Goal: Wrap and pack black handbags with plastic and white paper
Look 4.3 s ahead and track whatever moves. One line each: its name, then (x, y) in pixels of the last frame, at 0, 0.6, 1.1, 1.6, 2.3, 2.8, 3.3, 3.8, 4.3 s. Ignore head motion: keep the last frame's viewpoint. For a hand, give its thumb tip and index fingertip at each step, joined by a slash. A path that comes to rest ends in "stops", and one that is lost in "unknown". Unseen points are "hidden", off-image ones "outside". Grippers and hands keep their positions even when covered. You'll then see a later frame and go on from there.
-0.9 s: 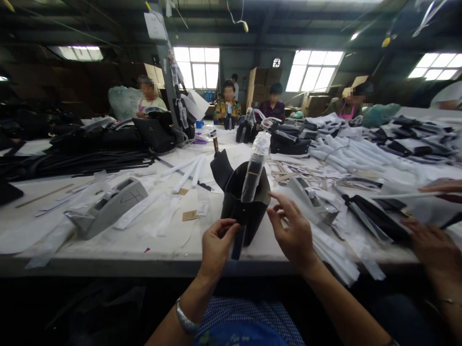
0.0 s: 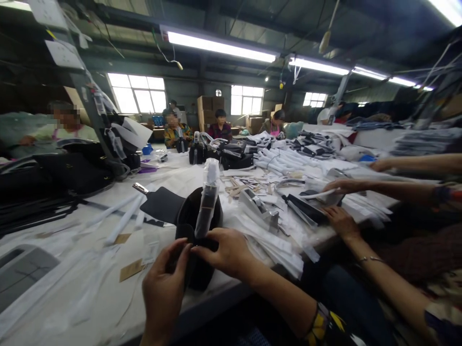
left hand: (190, 246)/(184, 240) (190, 261)/(190, 255) (185, 269)/(195, 257) (188, 300)/(203, 285) (194, 267)/(194, 263) (188, 271)/(187, 271) (187, 273)/(185, 272) (187, 275)/(183, 274) (184, 277)/(186, 274)
right hand: (193, 250)/(198, 241) (196, 247)/(201, 246) (194, 249)/(198, 245) (195, 248)/(196, 246) (193, 253)/(197, 252) (267, 204)/(268, 210) (277, 202)/(275, 207) (262, 237)/(263, 238) (180, 266)/(186, 274)

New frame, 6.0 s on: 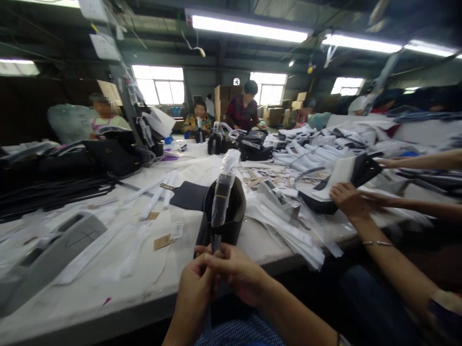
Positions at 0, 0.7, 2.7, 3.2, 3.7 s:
black handbag with plastic-wrapped strap: (223, 213) (224, 214) (208, 228) (224, 207) hidden
right hand: (208, 258)/(199, 254) (223, 242)/(204, 254) (245, 241)/(247, 209) (289, 171)/(287, 167) (326, 159)/(330, 157)

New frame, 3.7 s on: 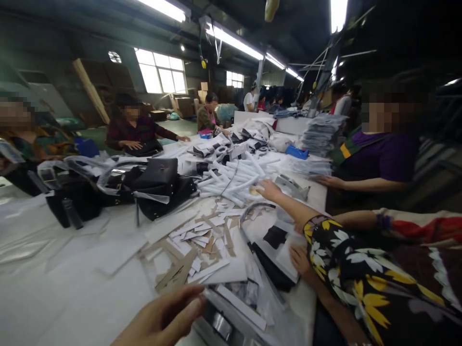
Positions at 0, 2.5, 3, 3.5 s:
right hand: (256, 189)/(258, 183) (250, 178)/(250, 173) (256, 183)/(253, 178) (253, 188)/(250, 184)

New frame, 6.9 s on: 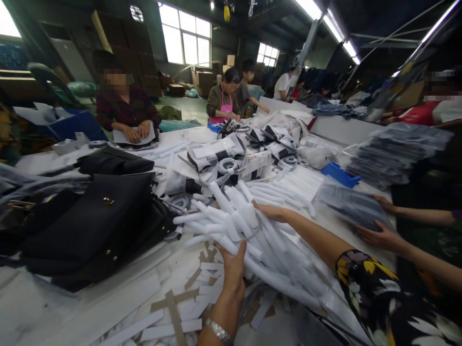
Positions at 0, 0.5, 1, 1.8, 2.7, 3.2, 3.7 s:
large tied bundle of white foam tubes: (245, 229) (239, 227) (257, 241) (310, 40) (189, 216) (192, 202) (220, 123)
left hand: (241, 238)/(222, 235) (246, 238)/(224, 232) (264, 252)/(229, 231) unknown

